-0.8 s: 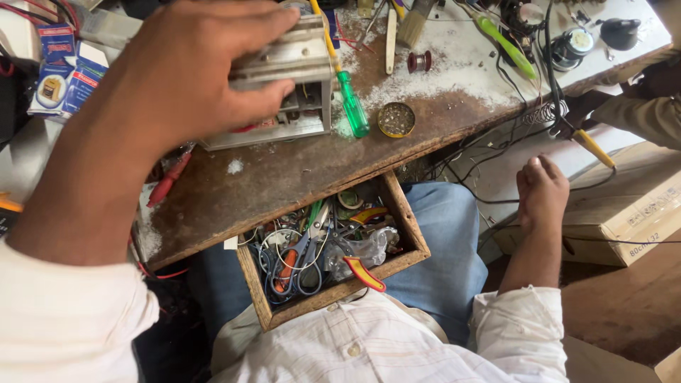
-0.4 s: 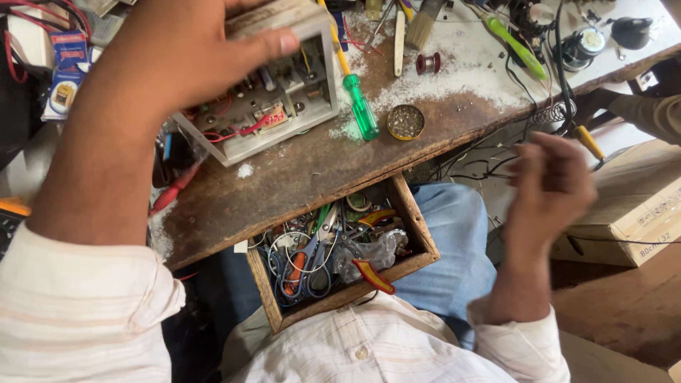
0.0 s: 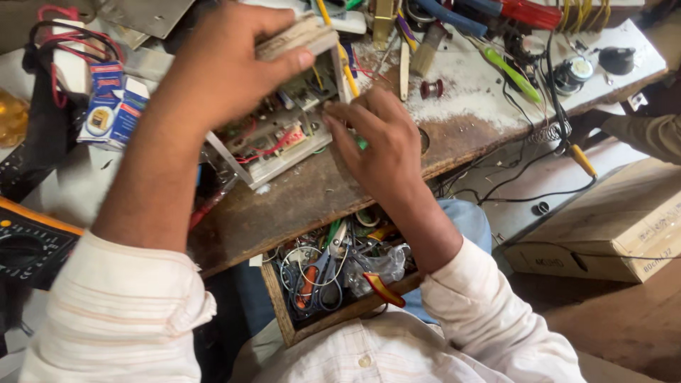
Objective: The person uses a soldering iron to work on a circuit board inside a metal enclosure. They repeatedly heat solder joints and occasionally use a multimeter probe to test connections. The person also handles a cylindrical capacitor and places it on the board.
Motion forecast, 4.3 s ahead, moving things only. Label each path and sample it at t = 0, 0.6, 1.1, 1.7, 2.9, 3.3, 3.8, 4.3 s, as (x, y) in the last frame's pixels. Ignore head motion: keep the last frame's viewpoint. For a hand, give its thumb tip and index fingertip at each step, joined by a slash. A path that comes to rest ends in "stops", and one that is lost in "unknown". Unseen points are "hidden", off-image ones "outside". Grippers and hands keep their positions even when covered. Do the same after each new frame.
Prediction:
metal enclosure with circuit board: (282, 110) (283, 115) (291, 113) stops
left hand: (310, 60)/(298, 23) (321, 63)/(310, 30) (328, 64)/(310, 35) (331, 69)/(313, 34) unknown
right hand: (330, 119)/(332, 106) (306, 99)/(316, 99) (351, 185)/(350, 182) (350, 187)/(355, 177) (326, 227)/(326, 219) (453, 119)/(453, 119) (355, 114)/(352, 101) (337, 98)/(336, 92)

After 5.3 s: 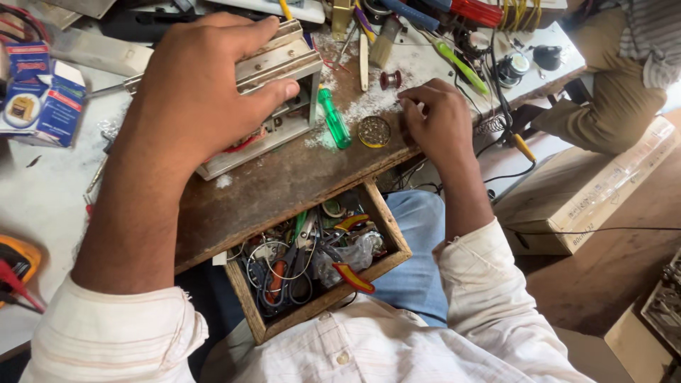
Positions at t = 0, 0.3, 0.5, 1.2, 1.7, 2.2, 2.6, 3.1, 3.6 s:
metal enclosure with circuit board: (261, 106) (262, 98) (240, 104) (227, 84) (232, 186) (268, 216) (271, 218) (273, 219) (271, 211)
left hand: (288, 84)/(271, 22) (303, 105)/(289, 30) (276, 75)/(256, 26) (256, 29)/outside (291, 224)/(277, 178) (331, 279)/(335, 261) (340, 290)/(338, 264) (331, 287)/(343, 265) (349, 273)/(347, 235)
right hand: (410, 103)/(410, 97) (433, 95)/(439, 91) (438, 125)/(447, 131) (457, 200)/(451, 181) (445, 204)/(446, 193) (418, 205)/(419, 196) (326, 189)/(310, 171) (311, 116)/(286, 104) (415, 17)/(421, 14)

